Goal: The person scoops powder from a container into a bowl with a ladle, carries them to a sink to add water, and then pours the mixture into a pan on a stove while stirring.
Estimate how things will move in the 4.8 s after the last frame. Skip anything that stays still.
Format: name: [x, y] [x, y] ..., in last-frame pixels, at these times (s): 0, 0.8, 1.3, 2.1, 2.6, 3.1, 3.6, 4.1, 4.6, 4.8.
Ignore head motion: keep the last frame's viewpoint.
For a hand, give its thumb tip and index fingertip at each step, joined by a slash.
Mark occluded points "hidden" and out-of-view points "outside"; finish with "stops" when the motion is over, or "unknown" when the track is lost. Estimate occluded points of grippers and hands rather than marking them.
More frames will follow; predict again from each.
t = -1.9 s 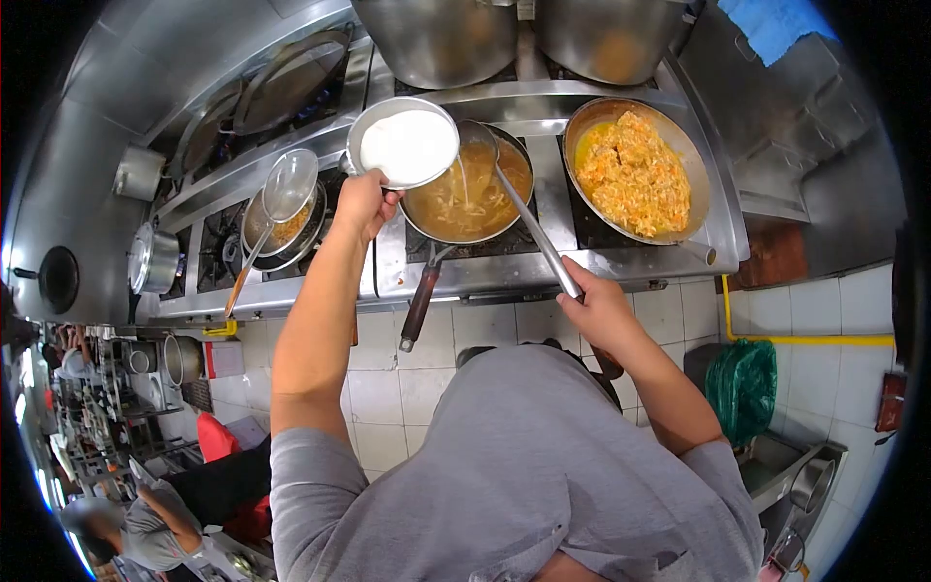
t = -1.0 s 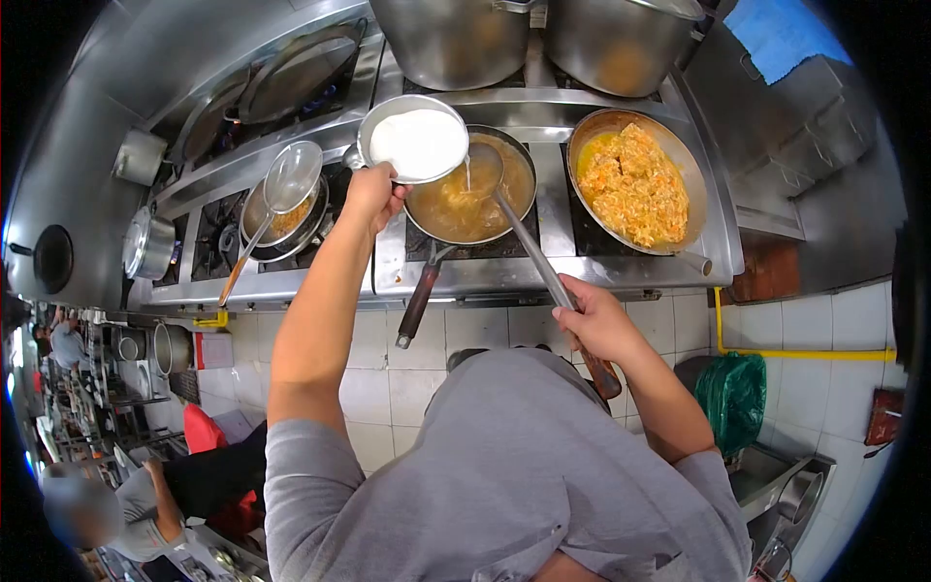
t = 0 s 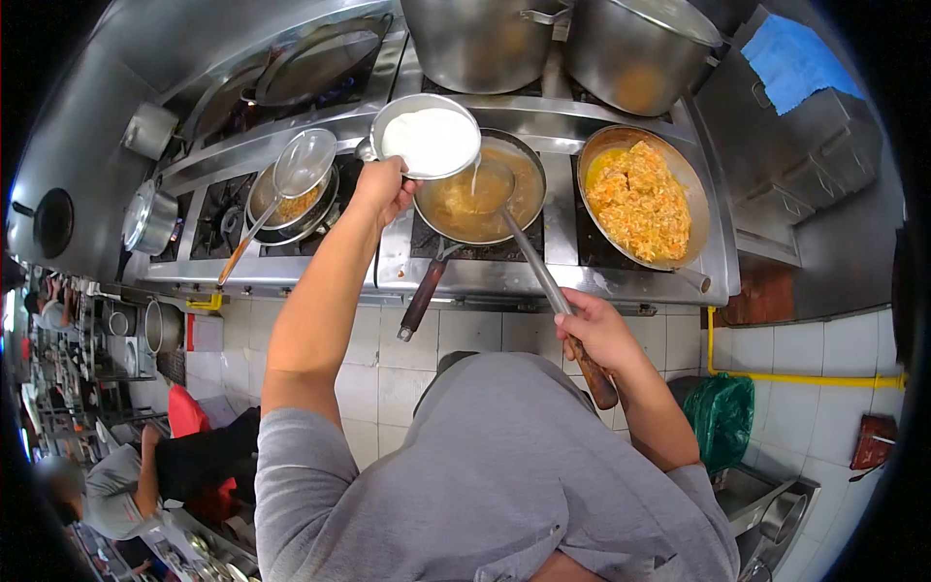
metal bowl of white slurry: [425, 137] [373, 181] [306, 260] [329, 462] [367, 565] outside outside outside outside outside
long metal ladle with wooden handle: [540, 269] [519, 281] [529, 247] [534, 249] [539, 262] [543, 277] [539, 273] [535, 269] [532, 264] [547, 293]
left hand: [405, 162]/[411, 167] [357, 214]/[364, 216] [308, 293]/[314, 294] [348, 487]/[353, 487] [388, 548]/[391, 545] [410, 557]/[411, 553] [420, 568]/[423, 569] outside outside outside
right hand: [556, 317]/[548, 292] [533, 313]/[527, 294] [543, 309]/[547, 271] [567, 267]/[554, 258] [551, 286]/[543, 266] [550, 303]/[554, 288] [555, 298]/[553, 272] [541, 289]/[545, 293] [541, 274]/[543, 277] [547, 301]/[549, 303]

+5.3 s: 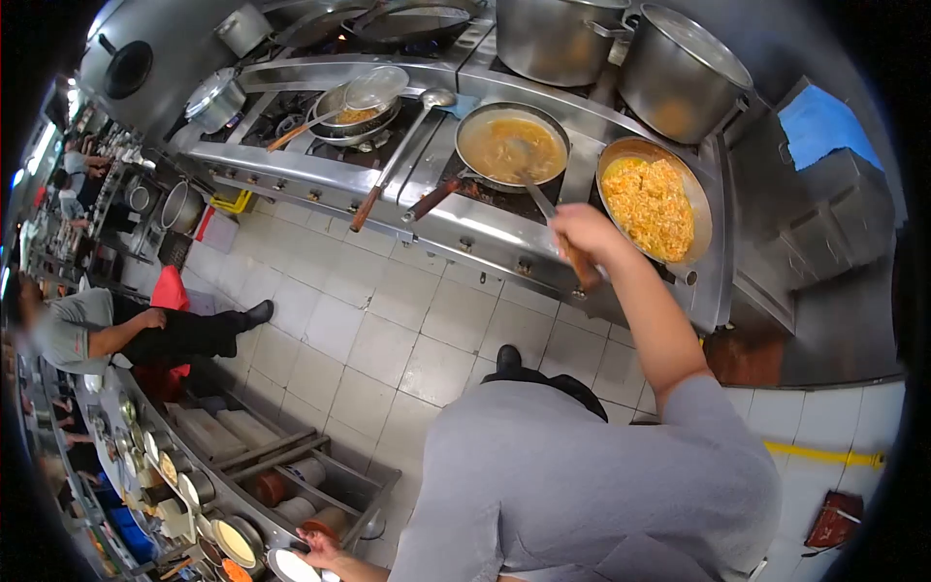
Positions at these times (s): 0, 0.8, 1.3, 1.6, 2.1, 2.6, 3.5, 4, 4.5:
long metal ladle with wooden handle: [548, 212] [549, 215] [554, 199] [563, 204] [570, 170] [560, 166] [520, 181] [520, 191] [511, 194]
left hand: [291, 546]/[296, 525] [288, 456]/[301, 445] [381, 291]/[373, 293] [427, 238]/[430, 242] [448, 240]/[456, 240] [457, 243]/[462, 239] [460, 243]/[464, 242] [412, 270]/[413, 270] [367, 259]/[373, 264]
right hand: [549, 219]/[551, 225] [548, 234]/[551, 244] [563, 210]/[561, 216] [569, 234]/[570, 233] [587, 231]/[595, 202] [573, 227]/[584, 202] [518, 214]/[524, 202] [506, 217]/[520, 201] [499, 215]/[506, 201]

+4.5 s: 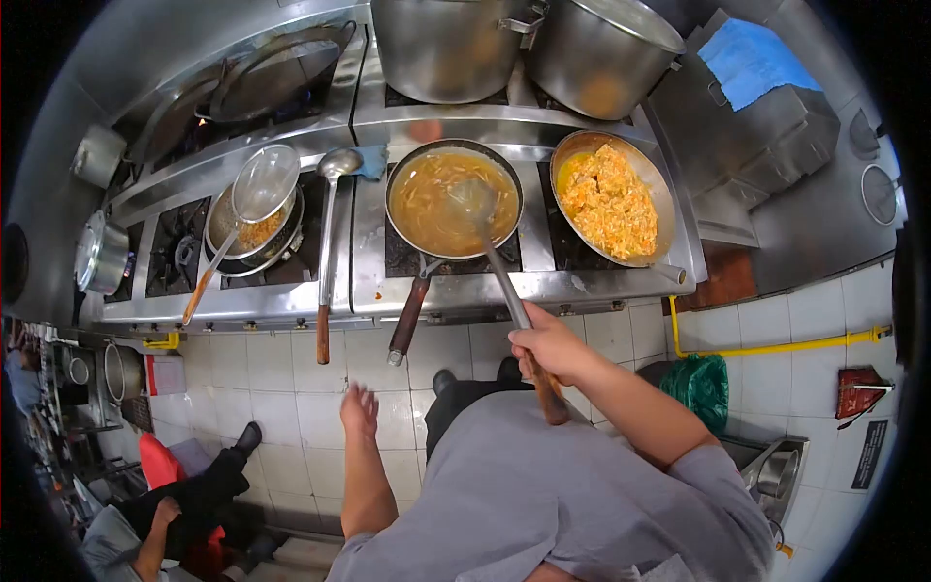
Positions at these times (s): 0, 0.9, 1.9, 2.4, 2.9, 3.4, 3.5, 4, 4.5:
long metal ladle with wooden handle: [511, 295] [506, 282] [513, 261] [523, 273] [539, 233] [518, 271] [523, 274] [551, 204] [524, 235]
left hand: [351, 382]/[357, 380] [466, 303]/[413, 280] [400, 358]/[385, 355] [390, 359]/[370, 357] [390, 374]/[365, 374] [397, 377]/[373, 372] [391, 378]/[367, 373] [379, 383]/[354, 381] [366, 384]/[345, 380]
right hand: [511, 331]/[505, 302] [518, 310]/[503, 300] [524, 297]/[533, 261] [532, 315]/[535, 280] [572, 289]/[564, 254] [544, 288]/[525, 279] [548, 301]/[528, 285] [566, 281]/[571, 233] [574, 289]/[563, 256]

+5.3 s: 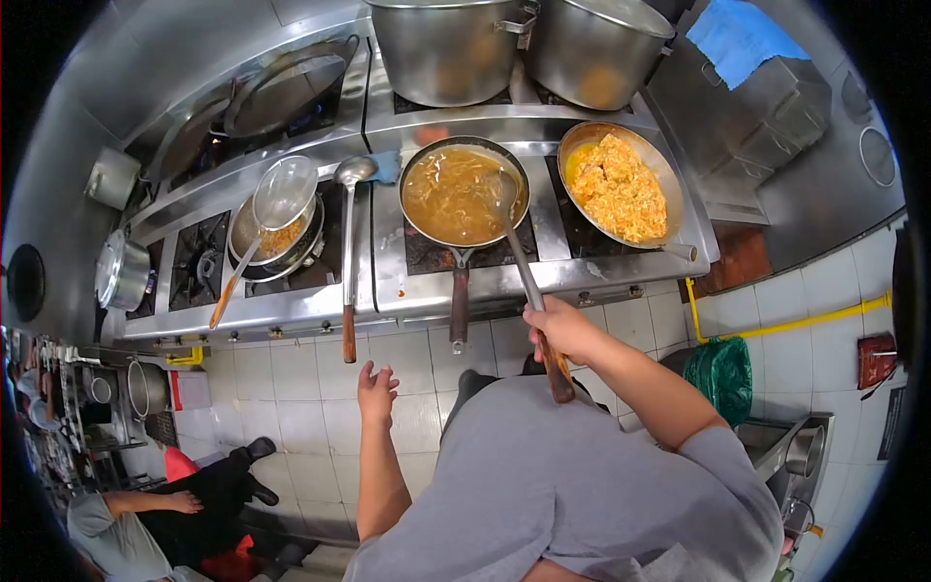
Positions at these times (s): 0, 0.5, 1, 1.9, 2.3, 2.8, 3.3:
long metal ladle with wooden handle: [527, 276] [517, 291] [505, 276] [498, 266] [501, 265] [540, 246] [523, 248]
left hand: [386, 365]/[371, 360] [385, 362]/[369, 358] [389, 364]/[375, 361] [453, 306]/[440, 295] [480, 308]/[449, 284] [453, 305]/[441, 281] [453, 303]/[443, 280]
right hand: [525, 310]/[523, 315] [511, 311]/[515, 318] [514, 295]/[514, 300] [507, 286]/[509, 294] [506, 294]/[508, 290] [553, 294]/[560, 258] [589, 286]/[562, 251]

